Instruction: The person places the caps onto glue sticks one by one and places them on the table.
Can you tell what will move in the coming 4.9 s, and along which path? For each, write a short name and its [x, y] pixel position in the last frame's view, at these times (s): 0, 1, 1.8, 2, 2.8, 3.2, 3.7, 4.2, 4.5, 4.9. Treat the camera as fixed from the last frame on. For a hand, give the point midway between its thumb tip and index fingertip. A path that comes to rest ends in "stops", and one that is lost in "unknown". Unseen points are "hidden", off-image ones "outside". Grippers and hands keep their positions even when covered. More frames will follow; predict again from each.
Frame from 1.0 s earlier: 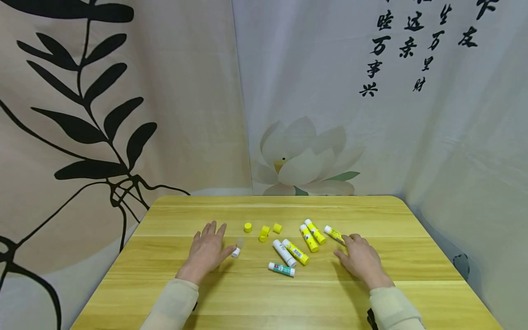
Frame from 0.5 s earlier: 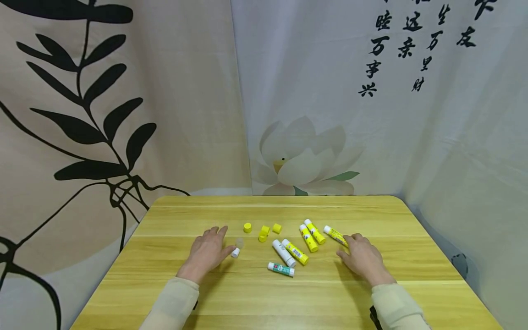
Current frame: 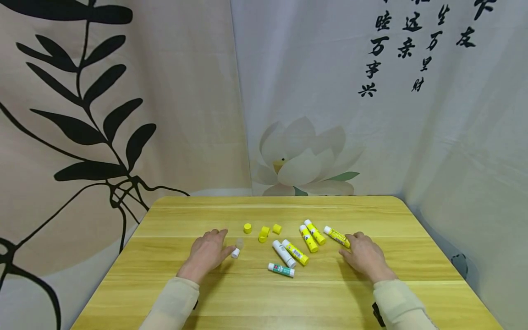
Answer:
left hand: [227, 239] [224, 249] stops

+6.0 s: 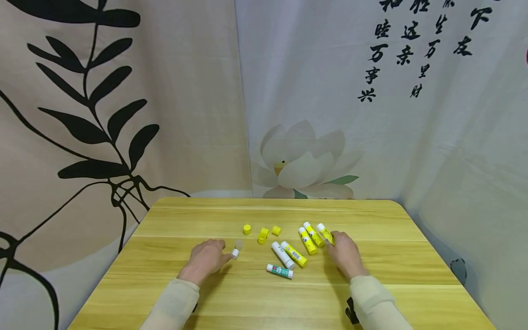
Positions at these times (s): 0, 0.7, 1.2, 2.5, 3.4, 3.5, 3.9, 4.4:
yellow glue stick: [327, 235] [325, 235] [323, 237] [314, 242] [311, 246] stops
left hand: [224, 252] [225, 251] [230, 247] [237, 235] [243, 232] [243, 231] [247, 229] [247, 229]
right hand: [326, 237] [324, 239] [321, 240] [313, 245] [310, 249] stops

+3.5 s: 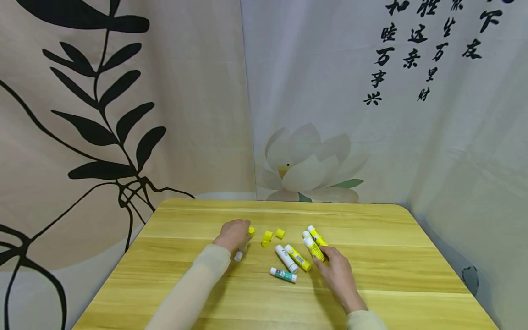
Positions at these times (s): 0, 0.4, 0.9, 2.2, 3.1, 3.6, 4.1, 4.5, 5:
yellow glue stick cap: [252, 231] [254, 234] hidden hidden hidden [254, 229] [259, 229] [263, 229] [270, 229]
left hand: [247, 233] [250, 231] [251, 231] [249, 233] [248, 234] [253, 230] [258, 231] [262, 230] [270, 229]

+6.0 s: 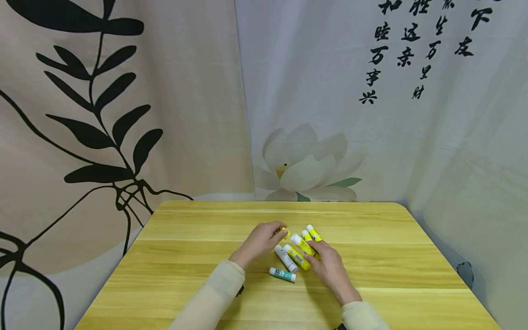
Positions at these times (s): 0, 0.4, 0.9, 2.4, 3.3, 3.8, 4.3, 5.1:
yellow glue stick: [304, 246] [302, 246] [303, 249] [297, 250] [299, 245] [310, 241] [326, 237] [350, 234]
yellow glue stick cap: [284, 230] [288, 232] [289, 235] [289, 241] [291, 237] [304, 233] [320, 228] [345, 227]
left hand: [284, 230] [287, 231] [289, 233] [286, 238] [280, 245] [266, 246] [253, 247] [247, 250]
right hand: [302, 249] [301, 250] [300, 251] [293, 254] [298, 250] [310, 248] [324, 244] [349, 245]

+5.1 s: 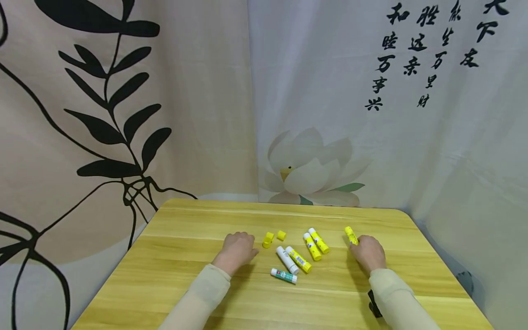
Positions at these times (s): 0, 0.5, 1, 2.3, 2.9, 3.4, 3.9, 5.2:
right hand: [352, 248] [354, 243] [347, 243] [340, 245] [342, 243] [342, 235] [334, 230] [319, 239]

